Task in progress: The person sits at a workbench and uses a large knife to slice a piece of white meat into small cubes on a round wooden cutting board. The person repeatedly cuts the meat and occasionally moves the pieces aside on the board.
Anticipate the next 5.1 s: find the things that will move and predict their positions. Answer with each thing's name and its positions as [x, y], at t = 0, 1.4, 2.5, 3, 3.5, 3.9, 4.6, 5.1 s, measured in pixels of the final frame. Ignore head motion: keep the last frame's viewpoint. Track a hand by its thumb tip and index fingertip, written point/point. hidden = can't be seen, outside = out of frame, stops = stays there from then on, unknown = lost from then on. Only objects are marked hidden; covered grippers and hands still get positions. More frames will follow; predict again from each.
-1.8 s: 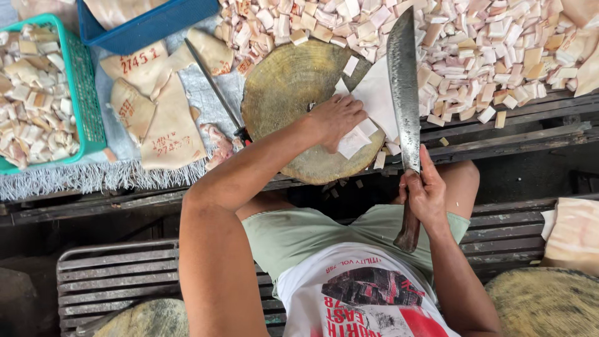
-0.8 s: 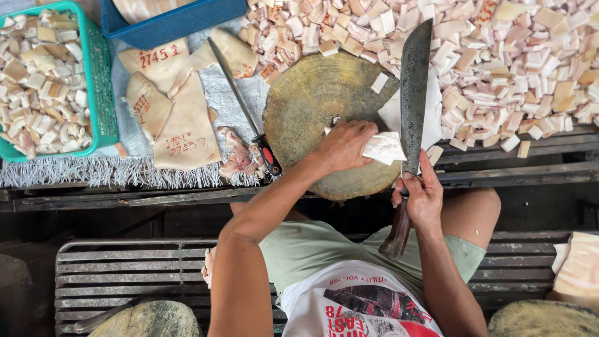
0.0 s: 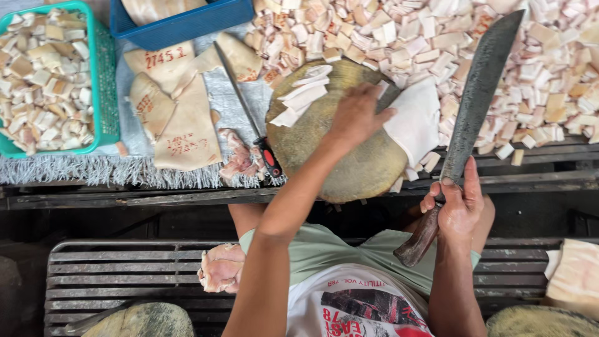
large knife with wooden handle: [468, 126] [483, 146] hidden [407, 131] [413, 128] [380, 151] [369, 148] [358, 151]
flat slab of white meat: [415, 120] [422, 151] [364, 162] [360, 159] [362, 158] [362, 153] [364, 157] [365, 150]
left hand: [392, 111]/[376, 84] [415, 135]/[406, 120] [343, 167]/[334, 163] [345, 165]/[336, 159] [347, 164]/[337, 159] [347, 162]/[339, 156] [339, 171]/[323, 160] [339, 156]/[314, 138]
right hand: [446, 183]/[471, 154] [464, 191]/[487, 168] [446, 217]/[450, 204] [423, 208]/[430, 179] [439, 214]/[453, 193] [413, 221]/[410, 192] [406, 219]/[410, 192] [391, 220]/[390, 190]

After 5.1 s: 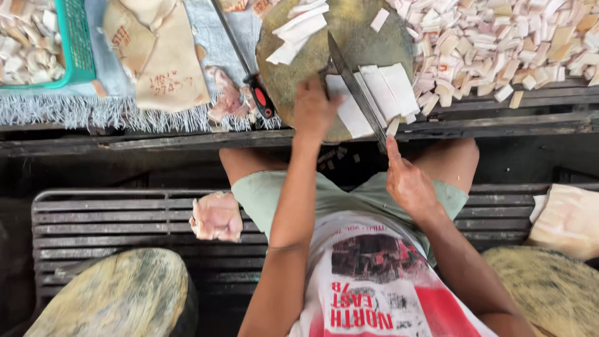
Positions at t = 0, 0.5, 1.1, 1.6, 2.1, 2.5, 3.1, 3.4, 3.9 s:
large knife with wooden handle: [362, 101] [360, 89] [442, 85] [417, 103] [482, 104] [473, 110] [441, 101] [431, 98] [444, 86]
flat slab of white meat: [370, 99] [380, 104] [381, 107] [379, 102] [402, 110] [402, 109] [346, 33] [326, 38] [321, 43]
left hand: [341, 106]/[316, 87] [357, 100]/[344, 81] [346, 121]/[348, 110] [358, 106]/[360, 94] [366, 116]/[425, 85] [370, 119]/[413, 90] [323, 64]/[337, 45] [315, 19]/[316, 18] [379, 113]/[372, 97]
right hand: [391, 174]/[393, 142] [385, 155]/[387, 120] [437, 161]/[459, 134] [430, 170]/[439, 138] [463, 156]/[488, 130] [454, 160]/[478, 133] [428, 157]/[448, 127] [423, 154]/[440, 123] [439, 163]/[457, 134]

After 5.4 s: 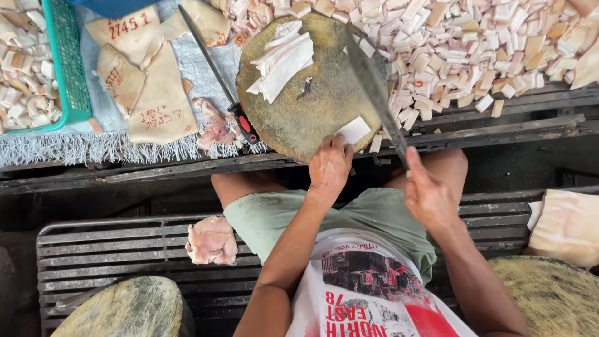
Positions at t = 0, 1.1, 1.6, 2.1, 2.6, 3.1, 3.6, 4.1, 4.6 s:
large knife with wooden handle: [383, 108] [372, 112] [393, 107] [419, 105] [424, 110] [461, 89] [436, 90] [424, 88] [421, 85]
white meat strip: hidden hidden hidden [299, 67] [341, 97] [361, 125] [354, 135] stops
left hand: [351, 146]/[341, 138] [353, 140]/[347, 139] [284, 99]/[272, 80] [284, 91]/[272, 70] [336, 121]/[338, 106] [334, 156]/[343, 140] [322, 163]/[334, 149] [329, 157]/[336, 144] [329, 153]/[339, 139]
right hand: [414, 182]/[417, 149] [405, 190]/[406, 158] [427, 182]/[427, 152] [435, 168]/[441, 140] [433, 170]/[440, 139] [449, 172]/[470, 148] [448, 177]/[461, 146] [441, 183]/[452, 154] [440, 180]/[451, 152]

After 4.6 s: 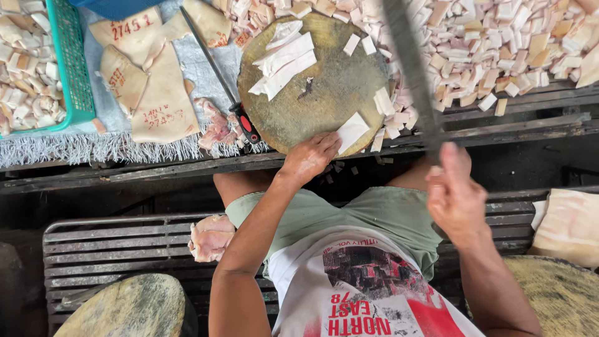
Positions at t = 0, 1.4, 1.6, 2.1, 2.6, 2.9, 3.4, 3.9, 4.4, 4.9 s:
large knife with wooden handle: [418, 84] [352, 127] [374, 108] [409, 91] [419, 98] [401, 100] [435, 87] [418, 86] [416, 80] [408, 87]
white meat strip: [292, 72] [292, 72] [292, 72] [293, 73] [365, 113] [366, 126] [348, 124] [350, 127] stops
left hand: [328, 153]/[337, 139] [329, 148]/[335, 137] [304, 128]/[309, 110] [282, 98]/[269, 83] [336, 128]/[340, 118] [341, 137]/[341, 124] [333, 147]/[326, 123] [339, 146]/[335, 124] [345, 143]/[342, 128] [354, 142]/[346, 129]
right hand: [438, 180]/[449, 151] [393, 190]/[391, 160] [407, 187]/[410, 157] [433, 159]/[434, 131] [431, 163]/[438, 134] [422, 167]/[429, 137] [441, 170]/[458, 144] [436, 177]/[447, 148] [436, 177]/[447, 146] [431, 181]/[438, 155]

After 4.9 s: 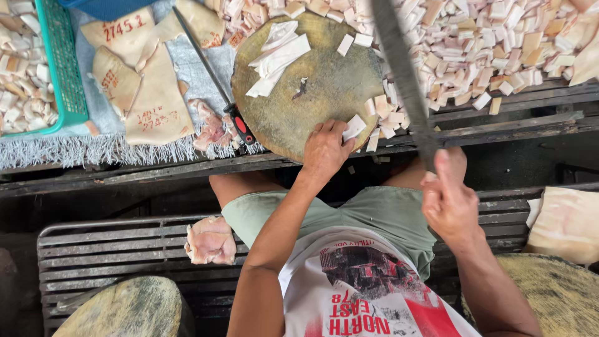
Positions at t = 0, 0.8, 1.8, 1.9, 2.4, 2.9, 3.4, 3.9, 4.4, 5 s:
large knife with wooden handle: [407, 89] [356, 152] [463, 88] [493, 87] [404, 85] [401, 91] [388, 99] [379, 105] [375, 116] [397, 109]
white meat strip: [287, 53] [291, 61] [361, 122] [359, 128] [353, 132] [352, 131] [350, 128] [350, 132] [353, 133] hidden
left hand: [353, 143]/[345, 131] [282, 89]/[270, 68] [343, 125]/[342, 113] [343, 134]/[341, 124] [342, 133]/[340, 125] [344, 133]/[339, 128] [345, 132]/[339, 129] [345, 134]/[339, 132] [338, 134]/[334, 130] [281, 74]/[276, 53]
right hand: [430, 183]/[437, 157] [413, 201]/[406, 172] [460, 167]/[481, 136] [473, 173]/[503, 146] [436, 178]/[446, 145] [434, 181]/[441, 150] [424, 184]/[428, 155] [419, 189]/[423, 158] [409, 189]/[413, 159] [436, 175]/[434, 147]

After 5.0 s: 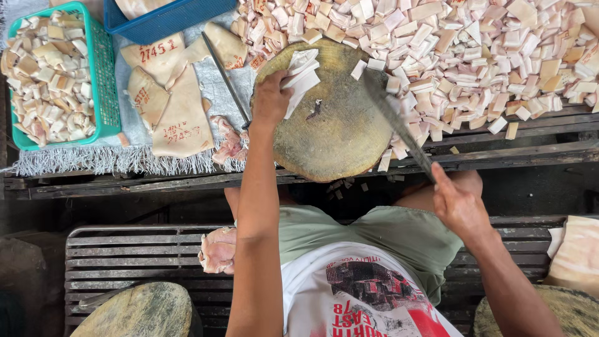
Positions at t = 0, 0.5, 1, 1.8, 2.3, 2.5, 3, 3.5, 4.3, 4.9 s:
large knife with wooden handle: [401, 126] [428, 114] [467, 101] [375, 129] [372, 130] [406, 108] [378, 121] [390, 123] [524, 105] [452, 100]
white meat strip: [299, 82] [299, 68] [364, 139] [363, 139] [363, 137] [359, 138] [354, 141] hidden hidden hidden
white meat strip: hidden hidden [299, 80] [299, 80] [299, 80] [299, 80] [299, 80] [306, 83] [368, 138] [362, 139]
left hand: [291, 90]/[287, 70] [294, 89]/[291, 75] [334, 161]/[351, 146] [338, 156]/[347, 143] [341, 153]/[350, 141] [341, 153]/[348, 142] [331, 143]/[337, 135] [300, 101]/[292, 77] [359, 152]/[357, 133] [353, 157]/[350, 149]
right hand: [438, 193]/[437, 165] [445, 179]/[452, 151] [466, 190]/[486, 163] [415, 196]/[415, 165] [413, 196]/[413, 167] [436, 197]/[443, 168] [418, 203]/[417, 172] [425, 185]/[423, 157] [472, 185]/[502, 166] [440, 193]/[455, 177]

